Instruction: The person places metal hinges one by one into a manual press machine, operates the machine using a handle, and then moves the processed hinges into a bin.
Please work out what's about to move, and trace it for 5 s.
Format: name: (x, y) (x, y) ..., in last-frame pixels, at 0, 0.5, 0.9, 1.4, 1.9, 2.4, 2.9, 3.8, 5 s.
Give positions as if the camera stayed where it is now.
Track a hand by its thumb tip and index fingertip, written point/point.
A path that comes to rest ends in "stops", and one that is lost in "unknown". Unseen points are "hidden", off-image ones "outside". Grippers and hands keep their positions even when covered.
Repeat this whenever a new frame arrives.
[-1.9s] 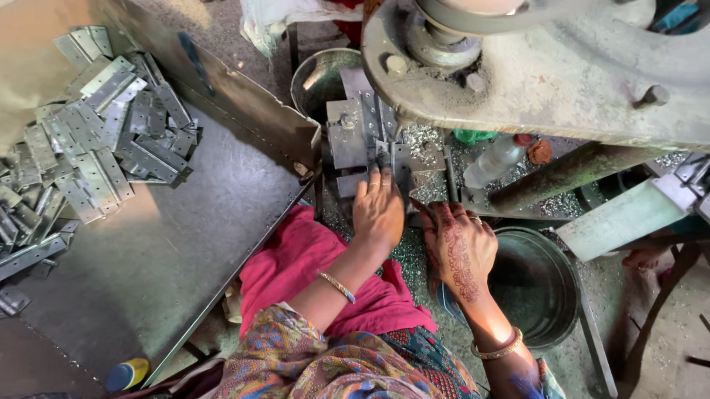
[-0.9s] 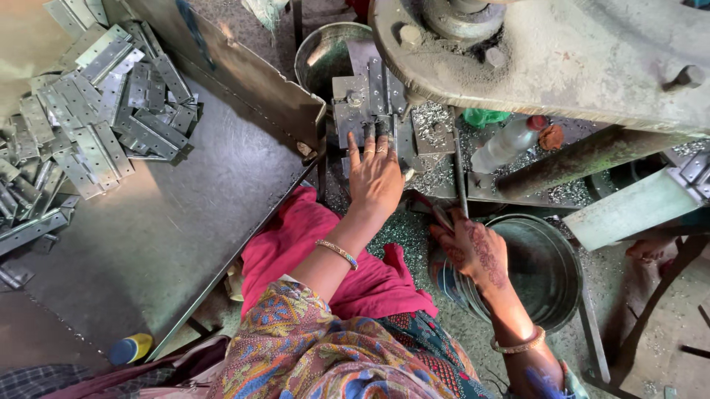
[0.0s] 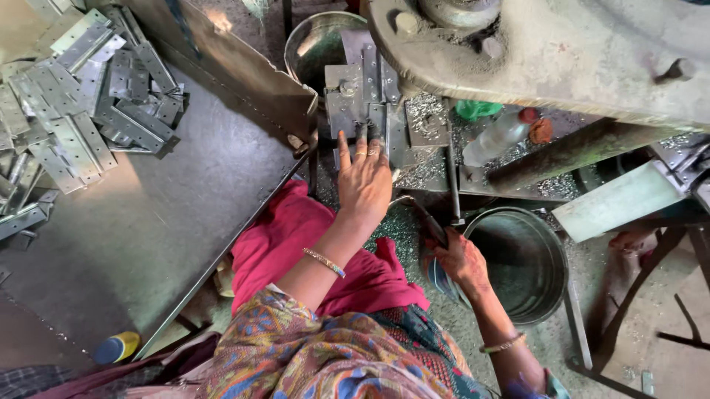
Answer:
bent metal press handle: (428, 222) (432, 229) (427, 202) (428, 213) (428, 222) (429, 199) (427, 203) stops
steel hinge: (378, 75) (370, 57) (359, 55) (364, 36) hidden hidden hidden hidden hidden
steel hinge: (386, 129) (383, 112) (382, 111) (380, 97) (376, 80) (385, 138) (400, 137) (385, 131) (386, 135)
left hand: (382, 164)/(378, 147) (389, 149)/(378, 132) (386, 151)/(379, 137) (381, 137)/(373, 122) (376, 120)/(370, 102) (387, 187)/(381, 163) (390, 139)/(391, 125) (389, 160)/(378, 134) (399, 173)/(379, 148)
right hand: (432, 248)/(434, 237) (430, 249)/(443, 240) (427, 222)/(442, 208) (428, 232)/(440, 216) (432, 248)/(440, 234) (429, 208)/(440, 192) (429, 215)/(442, 201) (428, 218)/(437, 203) (427, 220)/(436, 204)

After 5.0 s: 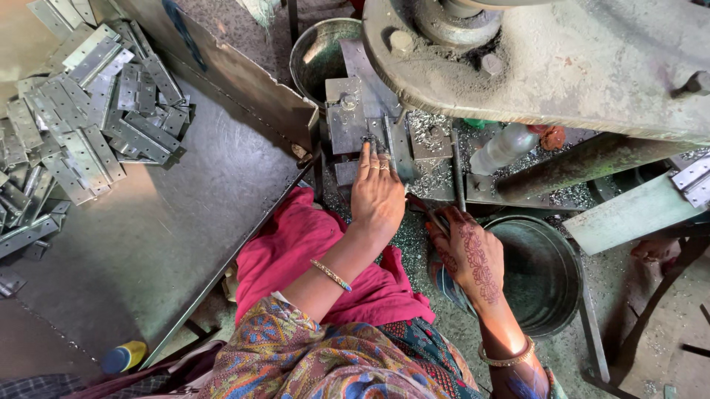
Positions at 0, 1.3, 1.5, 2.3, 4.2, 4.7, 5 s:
bent metal press handle: (430, 215) (433, 227) (433, 217) (433, 234) (443, 202) (418, 207) (420, 208)
steel hinge: (389, 144) (384, 126) (380, 106) (379, 91) hidden hidden hidden
steel hinge: hidden hidden hidden hidden hidden (264, 200) (272, 186)
small bunch of steel hinges: hidden hidden hidden hidden (214, 157) (249, 178) (244, 169)
left hand: (403, 183)/(383, 158) (388, 159)/(380, 142) (390, 142)/(382, 125) (378, 132)/(373, 112) (223, 190)/(206, 169) (243, 218)/(242, 207) (262, 200)/(265, 177)
right hand: (431, 230)/(440, 214) (441, 252)/(444, 231) (434, 235)/(446, 222) (436, 265)/(445, 252) (456, 183)/(457, 175) (435, 202)/(447, 191) (437, 209)/(446, 205)

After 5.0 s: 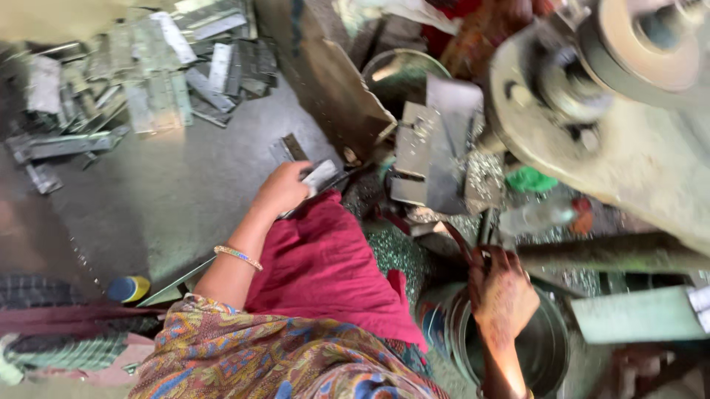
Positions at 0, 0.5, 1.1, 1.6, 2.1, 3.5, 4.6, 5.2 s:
bent metal press handle: (460, 244) (470, 244) (458, 268) (466, 266) (468, 241) (466, 267) (464, 253) (464, 240)
steel hinge: (319, 177) (448, 164) (450, 179) (453, 173) (452, 158) (457, 128) (454, 134) (451, 131)
left hand: (306, 186)/(316, 167) (443, 198)/(442, 179) (446, 212)/(442, 187) (444, 199)/(446, 178) (450, 187)/(444, 167) (445, 157)/(442, 146) (442, 162)/(440, 142) (441, 181)/(439, 160)
right hand: (478, 250)/(485, 249) (478, 253)/(487, 248) (458, 284)/(474, 278) (461, 282)/(468, 270) (469, 259)/(482, 252) (464, 273)/(478, 270) (462, 272)/(475, 265) (473, 255)/(490, 241)

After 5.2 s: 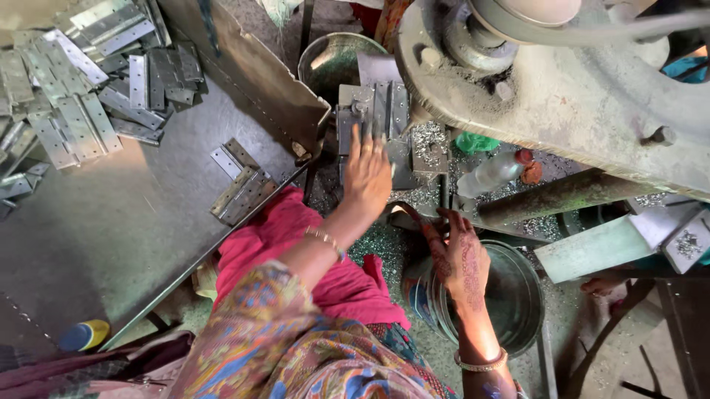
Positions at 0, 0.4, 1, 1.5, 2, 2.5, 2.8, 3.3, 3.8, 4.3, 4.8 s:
bent metal press handle: (419, 218) (420, 215) (423, 220) (425, 216) (422, 214) (421, 215) (420, 215) (423, 219) (426, 235) (423, 221) (422, 220)
steel hinge: (389, 111) (391, 110) (400, 168) (381, 160) (395, 152) (398, 156) (398, 154) (398, 150) (397, 150) (396, 149) (395, 140)
left hand: (389, 163)/(384, 142) (391, 146)/(383, 125) (396, 182)/(399, 172) (399, 180)/(403, 168) (388, 178)/(382, 158) (394, 187)/(392, 164) (392, 181)/(393, 155) (392, 173)/(390, 146) (391, 180)/(393, 152) (394, 182)/(388, 159) (393, 177)/(387, 162)
right hand: (430, 231)/(445, 214) (428, 222)/(441, 209) (430, 223)/(440, 212) (432, 225)/(441, 215) (433, 226)/(441, 216) (431, 226)/(441, 217) (432, 227)/(442, 218) (433, 237)/(446, 225) (430, 256)/(443, 246) (421, 239)/(437, 228) (420, 240)/(439, 228)

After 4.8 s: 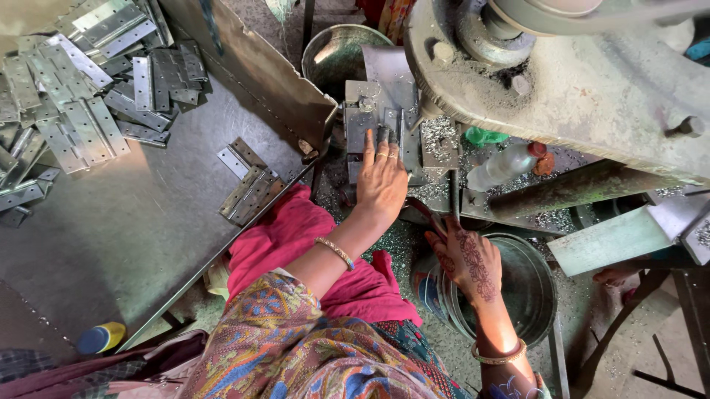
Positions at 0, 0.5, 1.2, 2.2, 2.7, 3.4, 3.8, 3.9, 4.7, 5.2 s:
bent metal press handle: (429, 216) (429, 220) (433, 239) (431, 232) (436, 237) (435, 235) (434, 225) (433, 224) (426, 251) (429, 243)
steel hinge: (401, 135) (402, 153) (403, 149) (399, 139) (402, 136) (401, 138) (398, 137) (396, 135) (393, 121) (393, 104)
left hand: (399, 174)/(392, 158) (404, 187)/(393, 168) (400, 183)/(390, 166) (400, 171)/(391, 155) (400, 169)/(393, 155) (402, 170)/(394, 158) (401, 172)/(390, 158) (400, 172)/(390, 157) (398, 157)/(391, 137) (391, 137)/(385, 128)
right hand: (428, 237)/(447, 225) (429, 239)/(447, 227) (434, 262)/(439, 250) (430, 249)/(446, 239) (431, 253)/(447, 249) (435, 255)/(449, 247) (428, 243)/(445, 233) (430, 244)/(445, 235) (427, 270)/(434, 263) (425, 258)/(438, 250)

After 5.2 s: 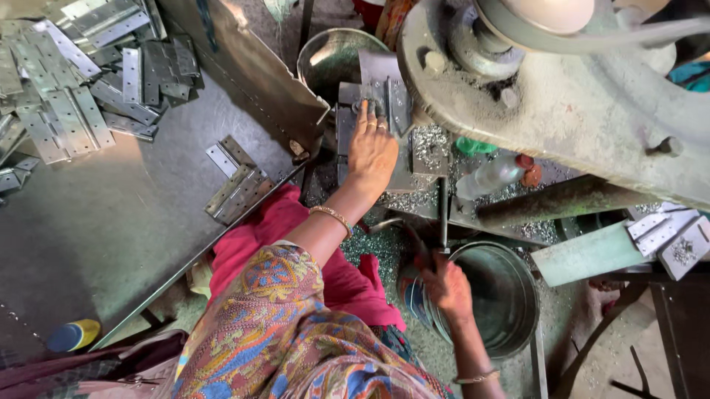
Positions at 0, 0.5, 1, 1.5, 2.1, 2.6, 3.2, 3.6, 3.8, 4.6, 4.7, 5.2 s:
bent metal press handle: (419, 246) (419, 227) (414, 217) (419, 215) (419, 212) (422, 209) (425, 209) (423, 236) (425, 247) (423, 241) (423, 227) (422, 251)
steel hinge: (388, 107) (393, 108) (393, 108) (393, 108) (393, 108) (393, 108) (393, 108) (393, 108) (398, 93) (395, 75) (394, 77) (389, 59)
steel hinge: (237, 194) (237, 194) (253, 192) (249, 192) (254, 169) (396, 157) (396, 154) (397, 150) (398, 147) (393, 130) (392, 132) (394, 121)
left hand: (385, 140)/(378, 131) (302, 174)/(296, 155) (250, 197)/(226, 183) (237, 198)/(223, 193) (246, 177)/(237, 165) (402, 207)/(409, 185) (392, 189)/(388, 166) (396, 184)/(386, 161) (392, 183)/(384, 163) (391, 174)/(385, 158) (390, 173)/(385, 159) (388, 164)/(383, 143)
right hand: (415, 261)/(427, 253) (428, 245)/(443, 235) (435, 219)/(447, 215) (436, 217)/(449, 214) (432, 227)/(443, 214) (431, 216)/(443, 210) (429, 216)/(442, 207) (425, 257)/(443, 250) (419, 265)/(436, 260) (420, 260)/(430, 251) (421, 249)/(434, 237) (421, 272)/(425, 261)

